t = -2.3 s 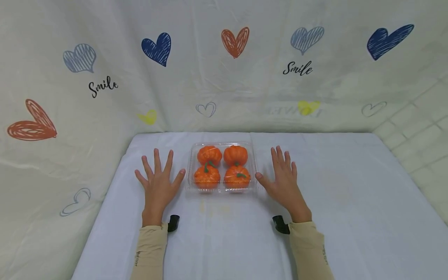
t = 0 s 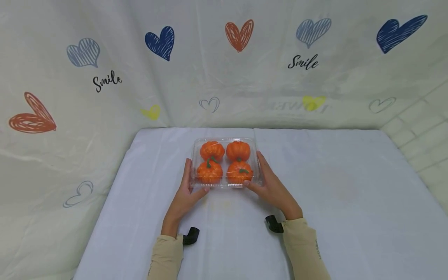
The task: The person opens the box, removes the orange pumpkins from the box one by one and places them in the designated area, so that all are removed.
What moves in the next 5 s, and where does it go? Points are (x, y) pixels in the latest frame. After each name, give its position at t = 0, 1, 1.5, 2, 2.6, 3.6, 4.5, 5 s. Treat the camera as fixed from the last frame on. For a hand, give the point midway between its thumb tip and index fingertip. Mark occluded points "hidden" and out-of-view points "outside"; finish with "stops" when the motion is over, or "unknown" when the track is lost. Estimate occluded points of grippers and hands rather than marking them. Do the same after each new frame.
right hand: (256, 167) (256, 167) (256, 167) (254, 167) (254, 169) (263, 167) (270, 151) (270, 134)

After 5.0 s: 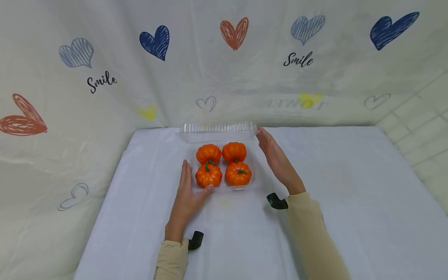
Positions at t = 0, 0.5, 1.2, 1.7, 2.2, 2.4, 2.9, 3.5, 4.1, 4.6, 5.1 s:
small orange pumpkin: (234, 152) (234, 152) (234, 152) (234, 152) (234, 152) (234, 152) (231, 157) (232, 156) (239, 150) (252, 145) (263, 145)
right hand: (267, 132) (267, 116) (266, 131) (265, 135) (252, 133) (244, 138) (236, 152) (240, 151) (249, 142) (264, 136) (277, 136)

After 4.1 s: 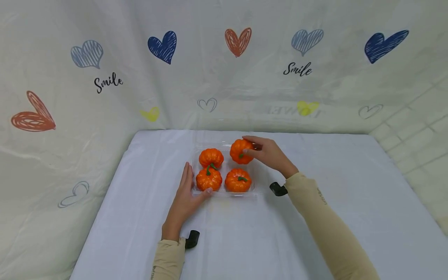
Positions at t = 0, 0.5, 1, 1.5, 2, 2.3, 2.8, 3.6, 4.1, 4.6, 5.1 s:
small orange pumpkin: (242, 152) (253, 148) (264, 148) (269, 152) (270, 160) stops
right hand: (249, 145) (263, 140) (276, 140) (282, 145) (282, 153) (281, 157) (283, 157) (291, 146) (285, 143) (271, 149) (258, 155)

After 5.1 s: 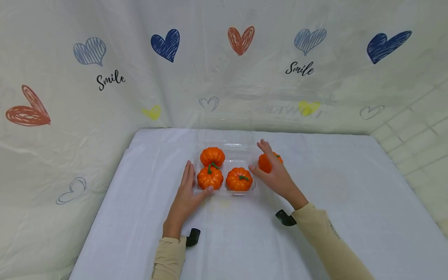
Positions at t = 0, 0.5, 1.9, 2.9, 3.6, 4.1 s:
small orange pumpkin: (239, 179) (239, 179) (235, 177) (247, 171) (261, 173) (274, 176)
right hand: (260, 154) (244, 165) (237, 177) (250, 172) (265, 173) (278, 176)

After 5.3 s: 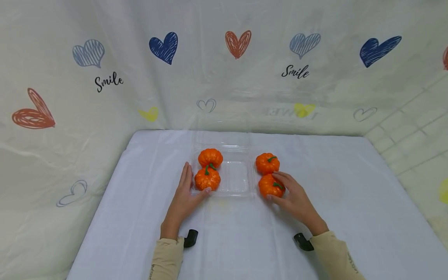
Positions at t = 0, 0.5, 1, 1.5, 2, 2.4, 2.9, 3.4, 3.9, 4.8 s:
right hand: (276, 187) (275, 188) (277, 179) (264, 164) (237, 153) (222, 148) unknown

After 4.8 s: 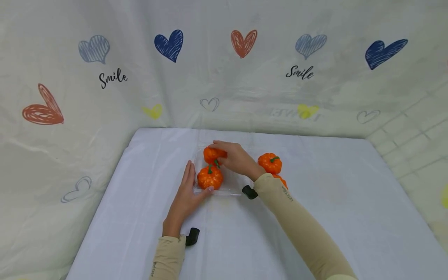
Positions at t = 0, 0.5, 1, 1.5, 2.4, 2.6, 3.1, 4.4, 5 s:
small orange pumpkin: (215, 156) (221, 153) (230, 151) (240, 152) (258, 147) (263, 147) (275, 144) (296, 159) (297, 166)
right hand: (219, 154) (226, 151) (236, 148) (249, 148) (270, 144) (276, 143) (289, 141) (312, 157) (313, 163)

